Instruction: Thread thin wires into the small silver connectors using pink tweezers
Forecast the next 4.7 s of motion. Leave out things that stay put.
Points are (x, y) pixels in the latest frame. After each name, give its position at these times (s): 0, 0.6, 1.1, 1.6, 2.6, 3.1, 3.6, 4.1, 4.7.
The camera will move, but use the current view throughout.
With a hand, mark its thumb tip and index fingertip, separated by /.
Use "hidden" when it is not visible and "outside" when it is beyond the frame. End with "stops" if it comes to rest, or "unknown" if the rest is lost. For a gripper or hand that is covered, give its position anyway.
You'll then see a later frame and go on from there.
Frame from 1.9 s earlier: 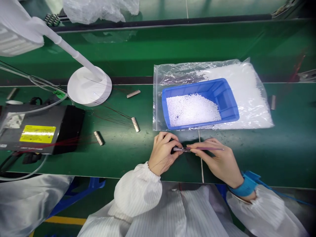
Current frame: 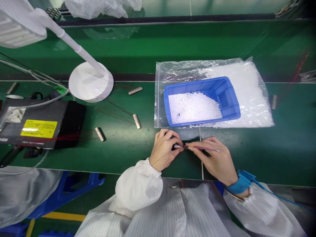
pink tweezers: (200, 148) (196, 151) (223, 144) (196, 110) (192, 109) (191, 108) (199, 108) (209, 146) (202, 149)
right hand: (192, 149)/(188, 146) (189, 149)/(184, 147) (205, 144)/(201, 138) (189, 113)/(187, 113) (186, 112)/(186, 113) (185, 111)/(185, 112) (191, 110)/(187, 111) (198, 146)/(193, 143) (194, 150)/(189, 146)

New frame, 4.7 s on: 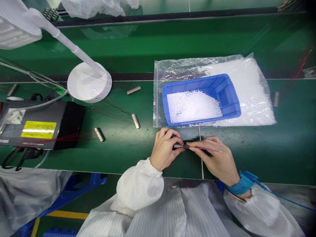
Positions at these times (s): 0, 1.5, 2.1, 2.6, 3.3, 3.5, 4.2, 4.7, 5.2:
pink tweezers: (201, 149) (217, 119) (191, 105) (191, 106) (189, 105) (202, 106) (203, 145) stops
right hand: (193, 149)/(188, 146) (201, 122)/(198, 118) (184, 108)/(184, 109) (184, 108)/(184, 109) (183, 108)/(183, 109) (192, 110)/(189, 111) (194, 147)/(190, 145) stops

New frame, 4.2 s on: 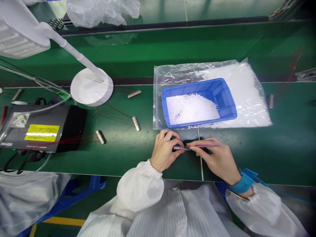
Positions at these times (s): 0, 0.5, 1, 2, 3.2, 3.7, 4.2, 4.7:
pink tweezers: (202, 146) (200, 148) (201, 148) (221, 145) (189, 106) (212, 142) (205, 148) (205, 150)
right hand: (193, 148)/(190, 147) (192, 150)/(189, 148) (193, 149)/(189, 147) (205, 146)/(200, 140) (183, 109)/(183, 110) (199, 142)/(194, 140) (195, 149)/(191, 146) (195, 150)/(192, 146)

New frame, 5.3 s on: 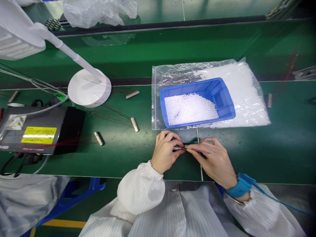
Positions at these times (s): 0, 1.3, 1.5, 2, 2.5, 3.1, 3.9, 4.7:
pink tweezers: (197, 150) (190, 107) (189, 107) (222, 135) (202, 148) (202, 149) (224, 144) (197, 108)
right hand: (191, 151)/(187, 148) (182, 110)/(183, 112) (182, 111)/(183, 112) (203, 137)/(198, 133) (193, 149)/(190, 146) (193, 150)/(190, 147) (205, 143)/(202, 138) (189, 111)/(188, 112)

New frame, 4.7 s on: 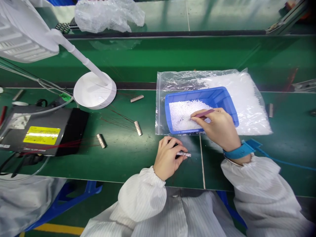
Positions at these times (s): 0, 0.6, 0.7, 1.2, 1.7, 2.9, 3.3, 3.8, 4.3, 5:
pink tweezers: (201, 115) (204, 113) (201, 113) (206, 111) (198, 111) (197, 110) (196, 110) (229, 145) (206, 154) (206, 155)
right hand: (193, 118)/(192, 118) (194, 116)/(194, 116) (193, 116)/(192, 116) (196, 115)/(196, 115) (191, 114)/(191, 115) (191, 113)/(191, 113) (190, 113)/(190, 114) (211, 145)/(205, 141) (198, 155)/(193, 153) (199, 155)/(193, 153)

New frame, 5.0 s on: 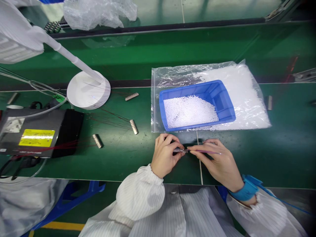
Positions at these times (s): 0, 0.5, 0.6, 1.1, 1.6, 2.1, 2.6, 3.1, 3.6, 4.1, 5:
pink tweezers: (201, 151) (201, 152) (201, 152) (198, 152) (199, 153) (203, 152) (222, 112) (197, 104) (203, 106) (206, 150) (204, 153)
right hand: (194, 152)/(188, 150) (194, 152)/(188, 149) (193, 152)/(188, 149) (192, 153)/(187, 151) (192, 153)/(188, 150) (195, 153)/(191, 149) (207, 116)/(205, 111) (190, 107)/(189, 107) (194, 110)/(191, 110) (196, 151)/(191, 147) (195, 153)/(191, 149)

